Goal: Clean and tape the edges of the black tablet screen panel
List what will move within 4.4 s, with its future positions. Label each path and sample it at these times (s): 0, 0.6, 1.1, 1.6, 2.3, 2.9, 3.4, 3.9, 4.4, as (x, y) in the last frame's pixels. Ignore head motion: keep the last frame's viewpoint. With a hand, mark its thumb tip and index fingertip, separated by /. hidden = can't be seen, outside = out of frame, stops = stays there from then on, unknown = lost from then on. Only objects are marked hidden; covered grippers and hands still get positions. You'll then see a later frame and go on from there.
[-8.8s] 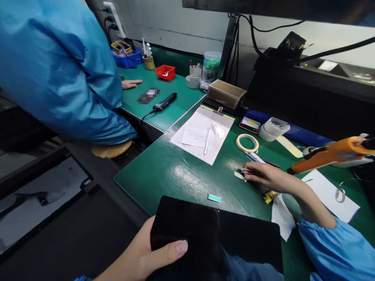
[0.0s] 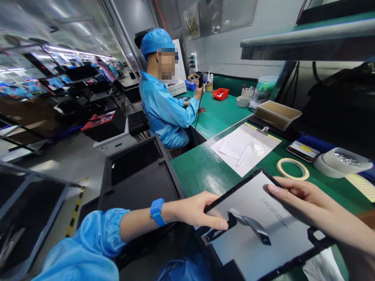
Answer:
black tablet screen panel with silver back: (261, 226) (237, 213) (235, 214) (236, 217) (233, 222) (234, 223) (234, 219) (235, 215) (232, 218)
left hand: (232, 231)/(226, 222) (228, 219)/(219, 209) (228, 218)/(226, 208) (225, 220)/(221, 212) (228, 222)/(215, 213) (228, 225)/(221, 214) (232, 206)/(224, 208) (231, 211)/(223, 210) (231, 219)/(234, 205)
right hand: (262, 188)/(262, 196) (230, 197)/(229, 204) (226, 199)/(227, 210) (223, 209)/(227, 222) (219, 214)/(228, 227) (236, 185)/(254, 209) (237, 203)/(243, 202) (236, 209)/(240, 215) (235, 204)/(241, 211)

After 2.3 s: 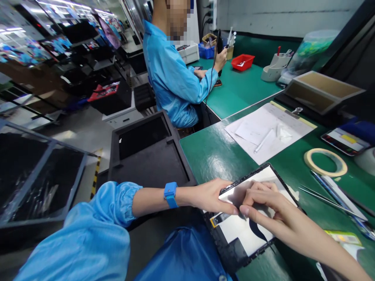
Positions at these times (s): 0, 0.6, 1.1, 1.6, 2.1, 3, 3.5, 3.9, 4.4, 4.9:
black tablet screen panel with silver back: (255, 217) (256, 219) (255, 213) (258, 210) (253, 213) (246, 213) (249, 213) (247, 213) (249, 216) (249, 217)
left hand: (247, 216)/(231, 202) (247, 219)/(237, 204) (256, 201)/(241, 198) (253, 205)/(240, 200) (253, 215)/(253, 197) (251, 207)/(251, 188) (250, 205)/(251, 191) (250, 207)/(250, 189) (249, 217)/(248, 202) (249, 218)/(244, 201)
right hand: (242, 209)/(246, 220) (269, 179)/(284, 208) (264, 198)/(265, 195) (264, 206)/(263, 210) (261, 199)/(265, 206) (255, 202)/(263, 209) (255, 205)/(257, 219) (255, 203)/(260, 220) (248, 212)/(256, 228) (249, 212)/(265, 229)

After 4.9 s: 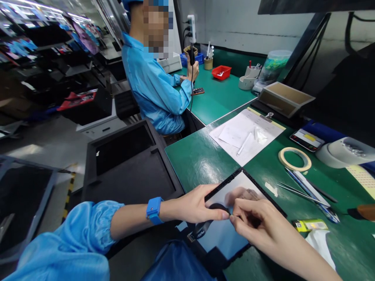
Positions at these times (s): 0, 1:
black tablet screen panel with silver back: (233, 220) (233, 208)
left hand: (233, 220)/(228, 204) (231, 185)/(223, 180)
right hand: (232, 215)/(248, 229) (277, 187)/(284, 201)

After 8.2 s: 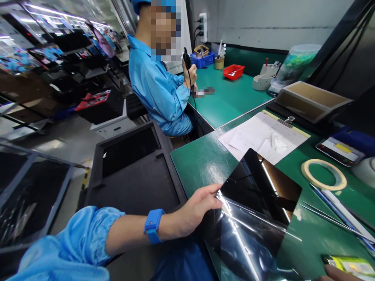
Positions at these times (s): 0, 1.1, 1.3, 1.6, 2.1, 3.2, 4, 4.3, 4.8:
black tablet screen panel with silver back: (252, 215) (259, 225) (253, 227) (279, 258) (284, 277) (289, 280) outside outside outside
metal tweezers: (334, 220) (334, 220) (334, 220) (334, 220) (314, 189) (298, 155) (277, 248) (295, 241) (291, 239)
small white wiping cloth: (279, 143) (279, 143) (279, 143) (279, 143) (279, 143) (271, 160) (255, 248) (260, 239) (263, 237)
clear protective film: (252, 238) (265, 256) (260, 251) outside (239, 266) (239, 265) (235, 278) (235, 272) (235, 275)
left hand: (227, 203)/(226, 202) (234, 208)/(232, 191) (229, 201)/(223, 189) (243, 227)/(239, 212) (247, 256)/(254, 238) (230, 261)/(259, 258) (227, 268)/(255, 277) (225, 262)/(256, 270) (228, 261)/(271, 266)

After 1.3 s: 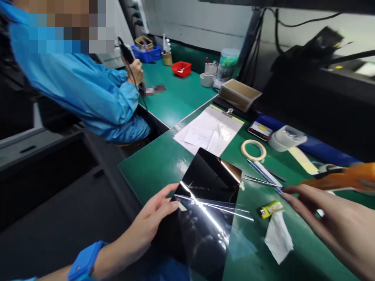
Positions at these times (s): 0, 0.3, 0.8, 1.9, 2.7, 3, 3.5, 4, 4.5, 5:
black tablet screen panel with silver back: (208, 211) (225, 229) (231, 242) (233, 243) (226, 256) (224, 252) (218, 255) (217, 250) (216, 251) (214, 252)
metal tweezers: (262, 182) (262, 182) (248, 162) (227, 139) (200, 235) (219, 218) (218, 217) (217, 215) (219, 207) (210, 206)
small white wiping cloth: (224, 131) (224, 131) (224, 131) (211, 148) (191, 240) (205, 224) (209, 220) (204, 214) (204, 213) (199, 209)
clear protective film: (214, 230) (221, 257) (198, 253) (197, 253) (190, 271) (189, 265) (187, 269) (185, 266) (184, 266) (182, 269)
left hand: (183, 197)/(181, 185) (193, 218)/(195, 203) (201, 242)/(211, 219) (189, 254)/(213, 237) (181, 266)/(206, 259) (179, 261)/(207, 252) (180, 259)/(215, 242) (175, 253)/(205, 233) (175, 252)/(203, 240) (172, 250)/(200, 229)

